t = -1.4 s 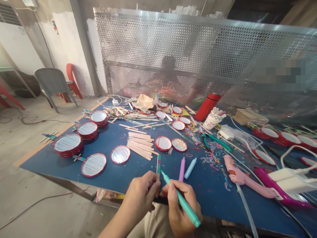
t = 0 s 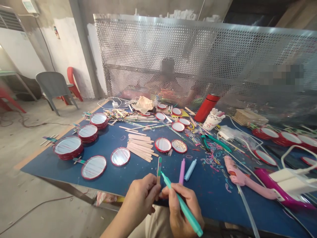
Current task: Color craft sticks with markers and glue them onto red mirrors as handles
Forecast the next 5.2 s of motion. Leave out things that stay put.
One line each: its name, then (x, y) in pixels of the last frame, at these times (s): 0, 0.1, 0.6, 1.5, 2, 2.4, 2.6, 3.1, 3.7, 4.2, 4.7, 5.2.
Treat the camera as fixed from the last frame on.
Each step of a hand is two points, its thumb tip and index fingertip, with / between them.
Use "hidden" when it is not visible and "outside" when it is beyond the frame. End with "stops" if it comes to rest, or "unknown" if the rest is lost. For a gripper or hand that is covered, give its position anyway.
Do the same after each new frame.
teal green marker: (182, 204) (182, 201) (182, 204) (190, 188) (194, 169) stops
craft stick with green stripes: (159, 173) (158, 172) (157, 173) (145, 170) (150, 170) (154, 171) (154, 173) (165, 176) (161, 175) stops
pink hot glue gun: (240, 178) (240, 178) (240, 178) (240, 178) (240, 178) (240, 178) (240, 178) (240, 178) (240, 178) (240, 178) (235, 175) (262, 178)
left hand: (160, 184)/(155, 193) (160, 184)/(155, 193) (159, 182)/(155, 192) (149, 172)/(150, 179) (154, 180)/(151, 188) (158, 182)/(154, 186) (160, 182)/(154, 186) (157, 179)/(160, 188) (164, 208)/(175, 189) (162, 201)/(172, 189) (164, 204)/(171, 195) (164, 199)/(166, 194)
right hand: (171, 187)/(170, 184) (172, 188)/(170, 186) (172, 189)/(170, 188) (181, 179)/(179, 173) (208, 174)/(199, 161) (159, 194)/(158, 185) (156, 195)/(157, 188) (170, 193)/(166, 188) (207, 235)/(198, 220) (277, 189)/(267, 187) (257, 185)/(246, 181) (260, 185)/(257, 178)

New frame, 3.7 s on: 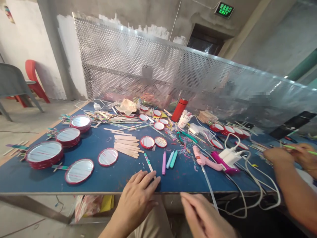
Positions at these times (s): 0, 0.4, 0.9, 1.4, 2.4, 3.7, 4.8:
pink hot glue gun: (203, 160) (203, 160) (200, 160) (215, 157) (177, 181) (178, 173) (137, 160)
short translucent glue stick piece: hidden hidden hidden hidden (153, 174) (151, 168) hidden
left hand: (152, 197)/(159, 179) (149, 193)/(157, 180) (151, 194)/(156, 184) (150, 190)/(153, 185) (150, 191)/(153, 185) (151, 171)/(149, 178) (144, 185)/(140, 188)
right hand: (183, 201)/(177, 194) (222, 163)/(218, 164) (214, 165)/(207, 164) (215, 164)/(213, 159) (176, 186)/(175, 190) (173, 175)/(170, 180) (130, 162)/(128, 163)

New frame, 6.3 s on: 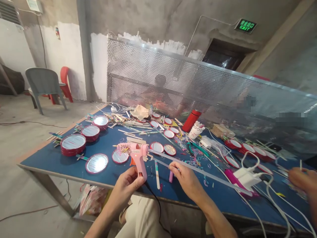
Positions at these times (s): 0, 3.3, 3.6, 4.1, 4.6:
pink hot glue gun: (137, 154) (147, 159) (149, 161) (144, 159) (155, 172)
left hand: (146, 174)/(149, 175) (153, 182)/(145, 188) (154, 183)/(146, 188) (153, 180)/(150, 184) (151, 196)/(147, 201)

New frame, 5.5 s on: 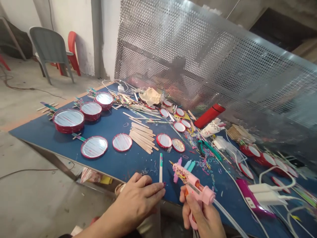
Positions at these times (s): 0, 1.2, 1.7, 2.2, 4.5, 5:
pink hot glue gun: (194, 187) (190, 188) (189, 187) (188, 186) hidden hidden
left hand: (162, 208)/(165, 190) (163, 195)/(163, 194) (165, 196)/(164, 190) (165, 198)/(164, 190) (161, 194)/(163, 192) (161, 198)/(159, 201)
right hand: (186, 192)/(178, 191) (187, 188)/(180, 198) (184, 193)/(179, 204) (183, 190)/(180, 205) unknown

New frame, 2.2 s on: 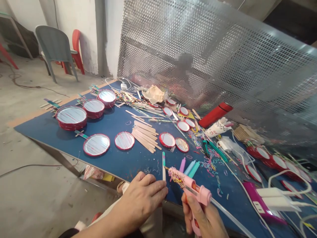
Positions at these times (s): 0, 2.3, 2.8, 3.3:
pink hot glue gun: (192, 187) hidden hidden (200, 202)
left hand: (168, 198)/(167, 190) (163, 194)/(166, 192) (163, 198)/(162, 202) (164, 200)/(162, 202)

